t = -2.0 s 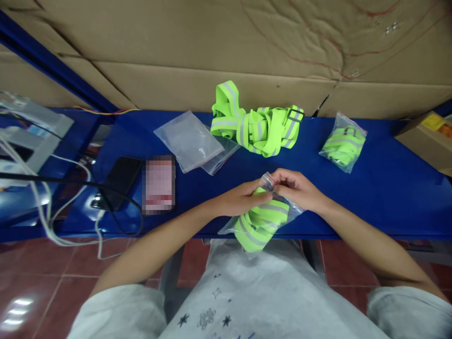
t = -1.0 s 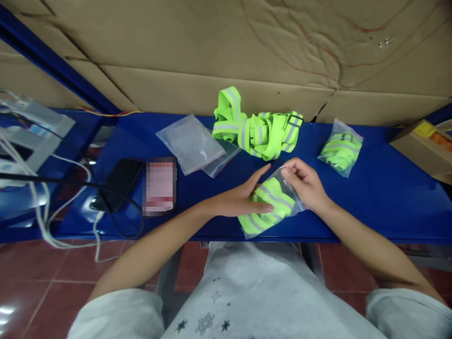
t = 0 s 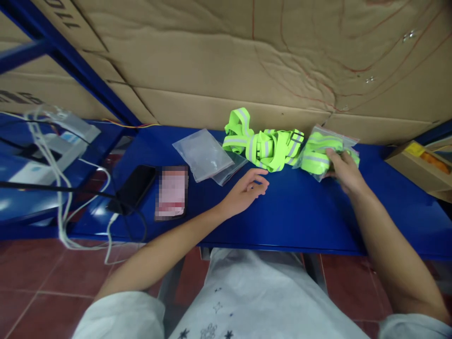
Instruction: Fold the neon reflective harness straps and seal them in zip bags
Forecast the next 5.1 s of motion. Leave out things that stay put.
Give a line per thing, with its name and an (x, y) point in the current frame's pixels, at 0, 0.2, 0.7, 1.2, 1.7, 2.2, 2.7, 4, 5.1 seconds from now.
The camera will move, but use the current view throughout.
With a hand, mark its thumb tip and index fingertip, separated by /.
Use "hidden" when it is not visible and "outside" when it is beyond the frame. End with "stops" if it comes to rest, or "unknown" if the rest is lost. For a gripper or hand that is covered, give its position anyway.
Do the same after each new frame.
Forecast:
zip bag with folded neon harness: (319, 154) (324, 154) (341, 154) stops
neon reflective harness with black buckle: (285, 149) (285, 149) (285, 149) (290, 145) (313, 178) (292, 201) (276, 180) (265, 183) (255, 196)
left hand: (268, 185)/(267, 176) (268, 189)/(271, 183) (274, 191)/(280, 188) (270, 190)/(274, 191) (268, 172)/(275, 177) (277, 212)/(278, 179) (244, 171)/(252, 159) (246, 166)/(236, 146) (265, 192)/(271, 182)
right hand: (324, 149)/(324, 151) (332, 151)/(335, 154) (301, 144)/(313, 134) (297, 139)/(300, 135) (282, 203)/(277, 202) (244, 245)/(246, 238) (254, 260)/(249, 231) (289, 186)/(284, 189) (267, 216)/(266, 216)

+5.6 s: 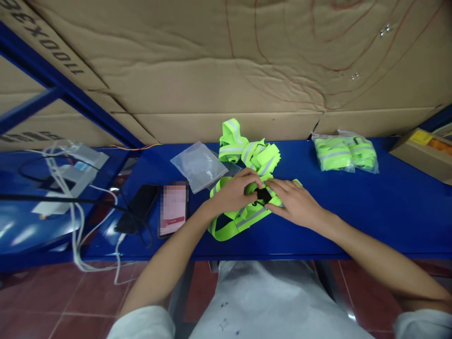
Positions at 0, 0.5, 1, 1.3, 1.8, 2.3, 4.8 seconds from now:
left hand: (256, 194)/(262, 191) (262, 196)/(264, 188) (259, 196)/(260, 188) (263, 195)/(261, 185) (260, 194)/(266, 185) (253, 192)/(253, 180) unknown
right hand: (266, 205)/(264, 184) (269, 202)/(267, 190) (274, 194)/(268, 190) (281, 184)/(274, 181) (277, 193)/(273, 180) (287, 194)/(279, 182) unknown

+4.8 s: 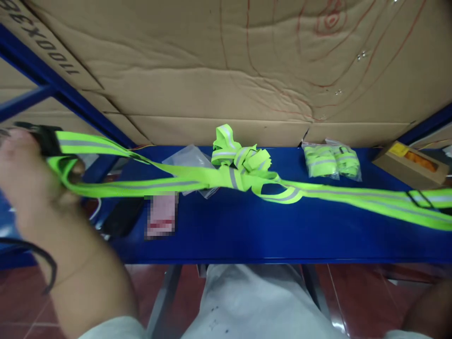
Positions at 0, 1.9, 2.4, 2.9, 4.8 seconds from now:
neon reflective harness with black buckle: hidden hidden (256, 182) (246, 182) (261, 174)

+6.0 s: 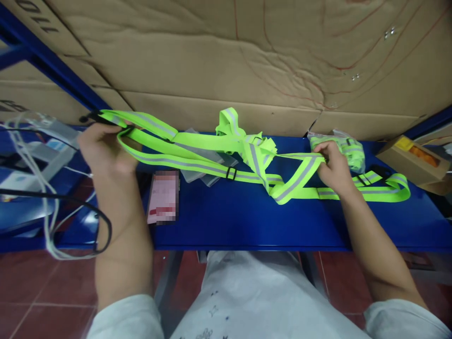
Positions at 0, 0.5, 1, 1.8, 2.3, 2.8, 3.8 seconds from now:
neon reflective harness with black buckle: (260, 169) (265, 162) (262, 164) (265, 180) (263, 179) (253, 193) (264, 180)
left hand: (124, 128)/(113, 121) (132, 129)/(102, 126) (145, 127)/(123, 120) (132, 130)/(107, 112) (128, 130)/(102, 102) (105, 128)/(96, 110) (155, 124)/(134, 114)
right hand: (318, 162)/(313, 151) (344, 157)/(349, 151) (369, 190)/(368, 179) (325, 196)/(319, 186) (322, 187)/(313, 179) (306, 204)/(295, 197) (309, 184)/(295, 179)

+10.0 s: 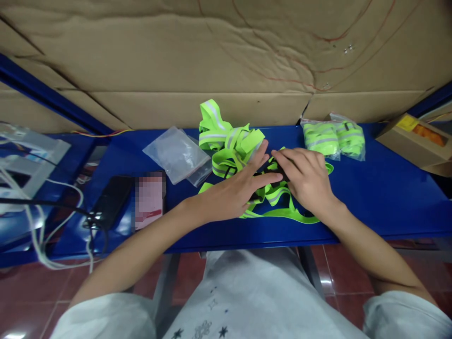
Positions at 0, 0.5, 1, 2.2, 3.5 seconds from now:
neon reflective harness with black buckle: (268, 191) (272, 193) (274, 193) (285, 202) (276, 150)
left hand: (244, 193)/(282, 176) (239, 192)/(279, 180) (252, 199)/(282, 166) (253, 179)/(299, 164) (246, 63)/(263, 29)
right hand: (284, 170)/(272, 155) (278, 173)/(270, 157) (276, 176)/(267, 164) (283, 180)/(282, 183) outside/(273, 74)

